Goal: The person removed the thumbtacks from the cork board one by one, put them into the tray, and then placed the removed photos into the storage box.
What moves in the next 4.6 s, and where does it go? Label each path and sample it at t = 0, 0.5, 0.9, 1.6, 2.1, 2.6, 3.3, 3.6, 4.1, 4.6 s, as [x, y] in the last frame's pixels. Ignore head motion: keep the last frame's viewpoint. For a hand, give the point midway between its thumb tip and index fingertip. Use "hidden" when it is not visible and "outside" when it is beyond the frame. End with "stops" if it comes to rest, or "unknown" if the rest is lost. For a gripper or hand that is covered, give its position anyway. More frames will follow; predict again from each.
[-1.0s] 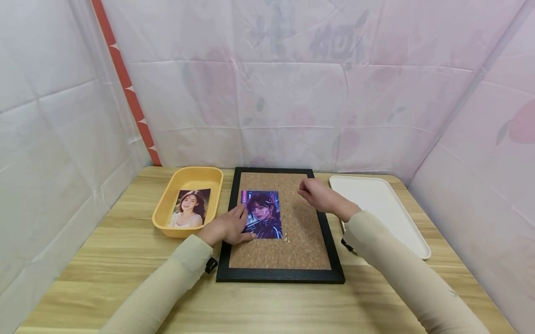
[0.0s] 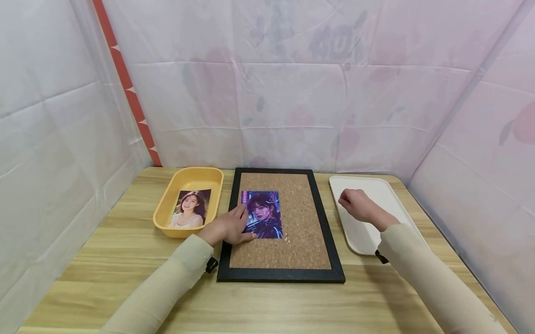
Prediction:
small metal thumbtack: [339, 202] hidden hidden hidden [355, 209] stops
right hand: [347, 203] [359, 209] [366, 211] [334, 198] [302, 198] [290, 203] [287, 204] [288, 203] [283, 208] [285, 208]

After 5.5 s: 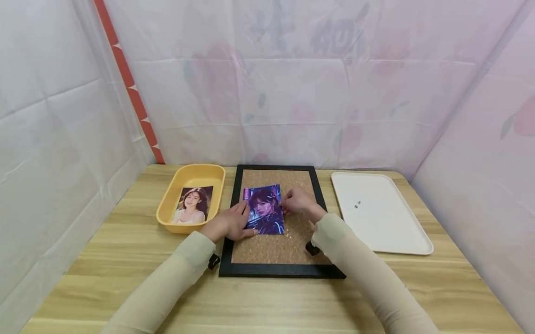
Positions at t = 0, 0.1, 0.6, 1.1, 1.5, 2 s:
left hand: [258, 220] [257, 221] [258, 219] [256, 218] [241, 208] [206, 201]

